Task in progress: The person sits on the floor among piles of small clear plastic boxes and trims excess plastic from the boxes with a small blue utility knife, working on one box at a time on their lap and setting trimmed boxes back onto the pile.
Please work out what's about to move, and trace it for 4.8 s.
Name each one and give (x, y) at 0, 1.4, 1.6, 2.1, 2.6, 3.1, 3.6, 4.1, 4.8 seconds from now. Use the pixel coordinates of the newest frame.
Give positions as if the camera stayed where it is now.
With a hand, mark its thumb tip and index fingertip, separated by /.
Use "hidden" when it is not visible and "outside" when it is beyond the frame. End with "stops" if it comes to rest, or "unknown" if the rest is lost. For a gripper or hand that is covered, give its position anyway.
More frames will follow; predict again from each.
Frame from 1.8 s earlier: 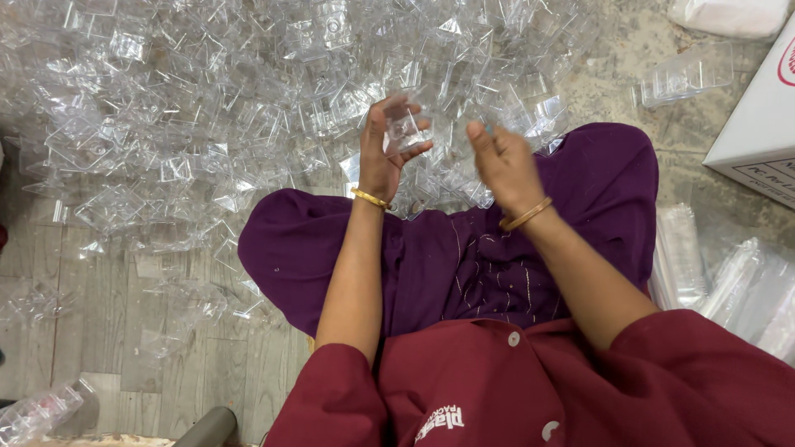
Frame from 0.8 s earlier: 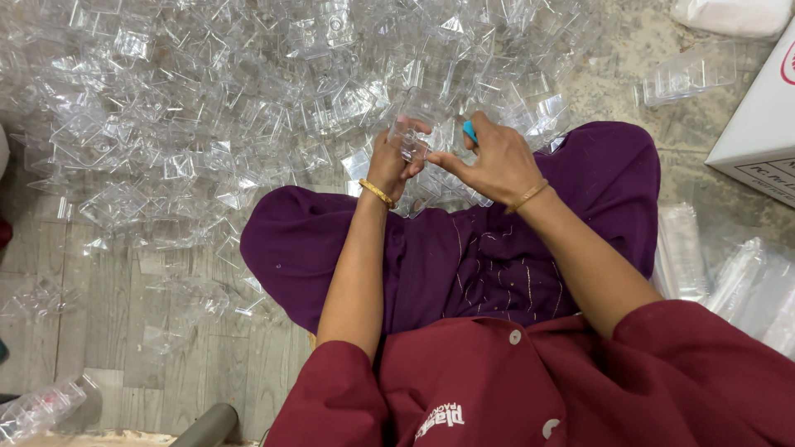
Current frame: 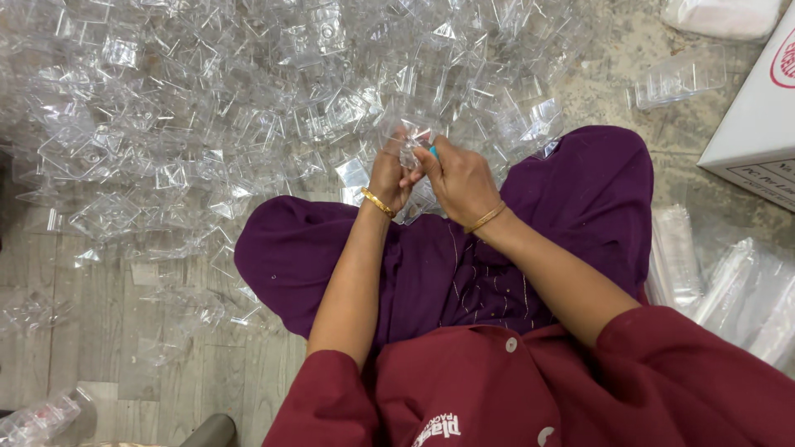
blue utility knife: (432, 149) (516, 113) (523, 114) (474, 133) (474, 140) (478, 147) (476, 122) (464, 157) (453, 155)
small clear plastic box: hidden (518, 123) (512, 128) (427, 133) (411, 138) (400, 137) (432, 138) (408, 141) (388, 134)
left hand: (399, 128)/(424, 141) (371, 124)/(373, 106) (370, 123)/(374, 108) (400, 125)/(411, 109) (395, 125)/(407, 133) (378, 122)/(393, 130) (412, 134)/(426, 122) (386, 127)/(402, 123) (371, 129)/(366, 124)
right hand: (417, 150)/(437, 156) (504, 131)/(517, 98) (507, 143)/(523, 104) (431, 161)/(446, 105) (466, 138)/(466, 136) (459, 147)/(458, 154) (454, 122)/(454, 112) (453, 154)/(452, 153) (451, 159)/(443, 157)

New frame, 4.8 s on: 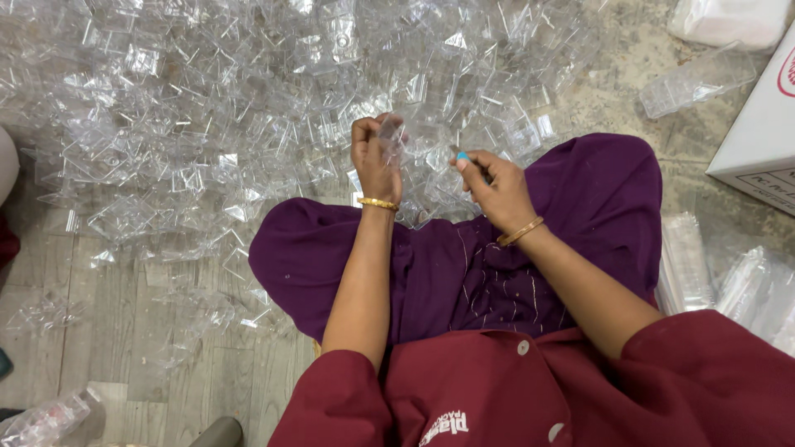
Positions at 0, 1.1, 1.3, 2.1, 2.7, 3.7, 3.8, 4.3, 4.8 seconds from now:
blue utility knife: (463, 159) (544, 149) (748, 87) (543, 154) (525, 106) (493, 110) (494, 112) (468, 142) (446, 147)
small clear plastic box: (400, 139) (519, 128) (729, 67) hidden hidden hidden hidden hidden hidden
left hand: (383, 134)/(378, 129) (421, 154)/(415, 132) (421, 210)/(411, 168) (456, 181)/(455, 136) (412, 136)/(394, 104) (298, 251)/(320, 262) (286, 212)/(312, 216) (339, 141)/(332, 98) (264, 199)/(304, 207)
right hand: (461, 163)/(453, 161) (523, 147)/(521, 141) (741, 83)/(740, 68) (517, 181)/(541, 129) (510, 112)/(503, 95) (484, 113)/(475, 83) (486, 117)/(476, 87) (466, 152)/(471, 148) (448, 156)/(453, 150)

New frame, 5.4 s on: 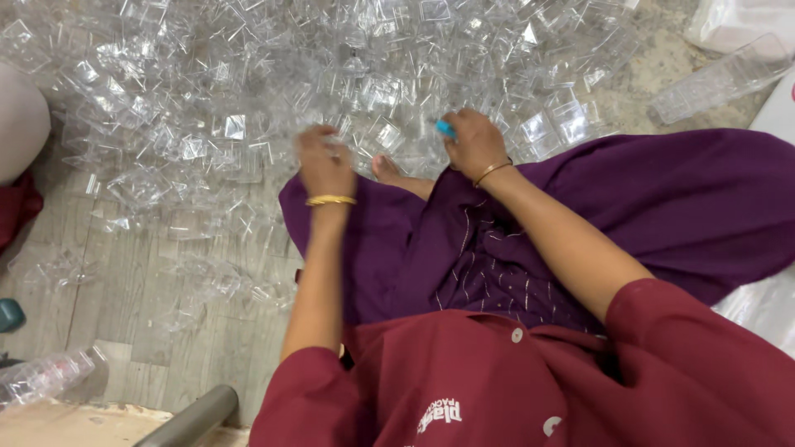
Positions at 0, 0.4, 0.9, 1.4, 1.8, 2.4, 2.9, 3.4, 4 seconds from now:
blue utility knife: (445, 128) (536, 90) (539, 107) (494, 130) (527, 120) (531, 120) (532, 135) (527, 121) (549, 128)
small clear plastic box: hidden (505, 98) (511, 113) (457, 150) (473, 130) (485, 119) (484, 126) (483, 121) (360, 120)
left hand: (338, 152)/(332, 138) (501, 181)/(477, 181) (485, 238)/(463, 242) (423, 118)/(457, 131) (462, 131)/(462, 117) (462, 131)/(466, 115) (459, 121)/(466, 112) (497, 150)/(466, 93) (361, 117)/(348, 95)
right hand: (448, 139)/(446, 123) (510, 94)/(504, 80) (513, 111)/(504, 98) (472, 135)/(467, 123) (492, 115)/(497, 104) (504, 116)/(499, 114) (504, 123)/(503, 124) (502, 113)/(498, 113) (520, 115)/(516, 121)

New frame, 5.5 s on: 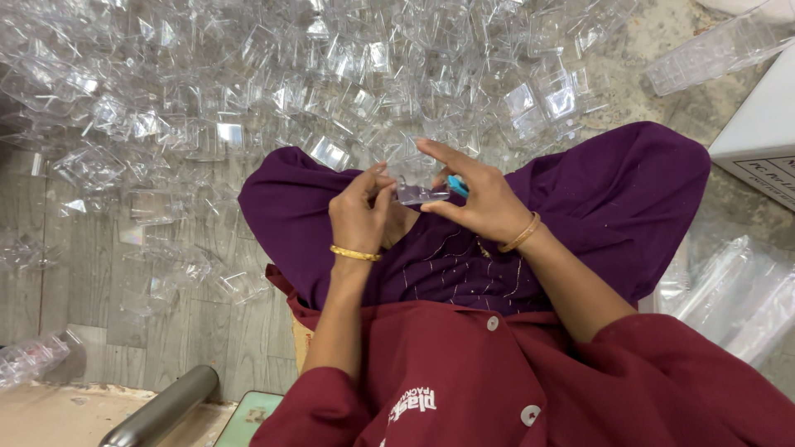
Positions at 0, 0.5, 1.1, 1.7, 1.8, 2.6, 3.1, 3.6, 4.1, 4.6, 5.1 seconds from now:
blue utility knife: (457, 186) (479, 172) (564, 120) (494, 159) (499, 150) (508, 133) (492, 124) (492, 144) (479, 147) (502, 129) (492, 121)
small clear plastic box: (419, 181) (432, 165) (525, 98) (442, 131) (430, 119) (450, 100) (432, 141) (415, 127) (428, 133) (434, 125) (425, 126)
left hand: (390, 184)/(387, 176) (395, 159)/(398, 145) (331, 158)/(330, 138) (442, 157)/(424, 105) (433, 135)/(418, 92) (435, 109)/(422, 72) (437, 156)/(430, 135) (408, 128)/(413, 115) (425, 138)/(426, 131) (416, 139)/(425, 113) (409, 134)/(403, 106)
right hand: (426, 213)/(421, 145) (445, 200)/(453, 139) (522, 125)/(548, 93) (489, 152)/(467, 150) (499, 145)/(480, 130) (488, 126)/(485, 107) (468, 124)/(458, 116) (450, 175)/(490, 155) (444, 164)/(481, 158) (473, 107)/(466, 116) (471, 117)/(456, 108)

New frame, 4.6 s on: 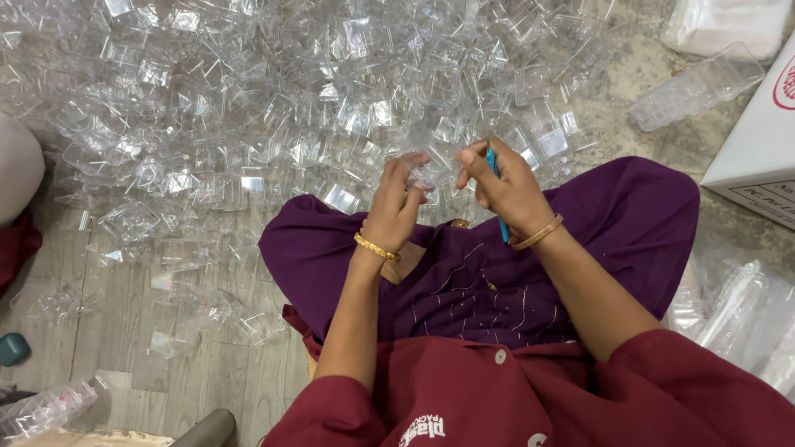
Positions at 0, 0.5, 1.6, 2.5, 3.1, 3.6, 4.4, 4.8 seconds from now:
blue utility knife: (494, 171) (487, 163) (463, 186) (469, 173) (562, 148) (639, 128) (563, 127) (525, 165)
small clear plastic box: (434, 170) (426, 172) (423, 157) (419, 149) (425, 142) (618, 89) hidden hidden
small clear plastic box: hidden hidden hidden hidden hidden hidden (561, 113) (485, 140)
left hand: (418, 183)/(425, 160) (412, 179)/(405, 155) (406, 171)/(403, 155) (401, 167)/(395, 136) (400, 156)/(393, 125) (441, 180)/(422, 137) (402, 172)/(403, 146) (434, 179)/(428, 141)
right hand: (466, 153)/(462, 161) (466, 161)/(453, 154) (443, 187)/(462, 195) (428, 197)/(467, 181) (445, 178)/(458, 200) (626, 107)/(613, 113) (571, 131)/(563, 111) (502, 167)/(498, 158)

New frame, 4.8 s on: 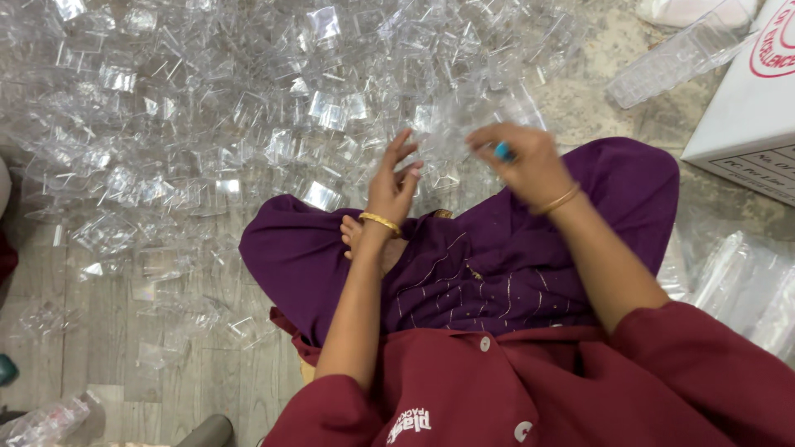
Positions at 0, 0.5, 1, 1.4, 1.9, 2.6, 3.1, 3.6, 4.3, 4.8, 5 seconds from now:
blue utility knife: (502, 150) (479, 169) (465, 163) (444, 194) (474, 176) (476, 168) (488, 155) (472, 163) (705, 63) (673, 48) (499, 102)
small clear plastic box: (460, 127) (415, 159) (413, 167) (410, 159) (424, 166) (412, 167) (412, 164) (431, 189) (677, 29) hidden hidden
left hand: (413, 170)/(404, 131) (404, 164)/(395, 146) (402, 163)/(396, 144) (407, 164)/(399, 147) (411, 178)/(400, 140) (407, 169)/(404, 158) (418, 176)/(418, 174) (428, 219)/(432, 215) (415, 145)/(395, 105) (347, 147)/(362, 136) (348, 145)/(365, 135)
right hand: (479, 153)/(474, 144) (462, 169)/(460, 127) (462, 169)/(458, 156) (442, 197)/(440, 199) (449, 162)/(447, 171) (455, 157)/(444, 159) (463, 167)/(459, 148) (458, 217)/(485, 171) (691, 47)/(680, 44) (643, 56)/(655, 30) (470, 109)/(484, 102)

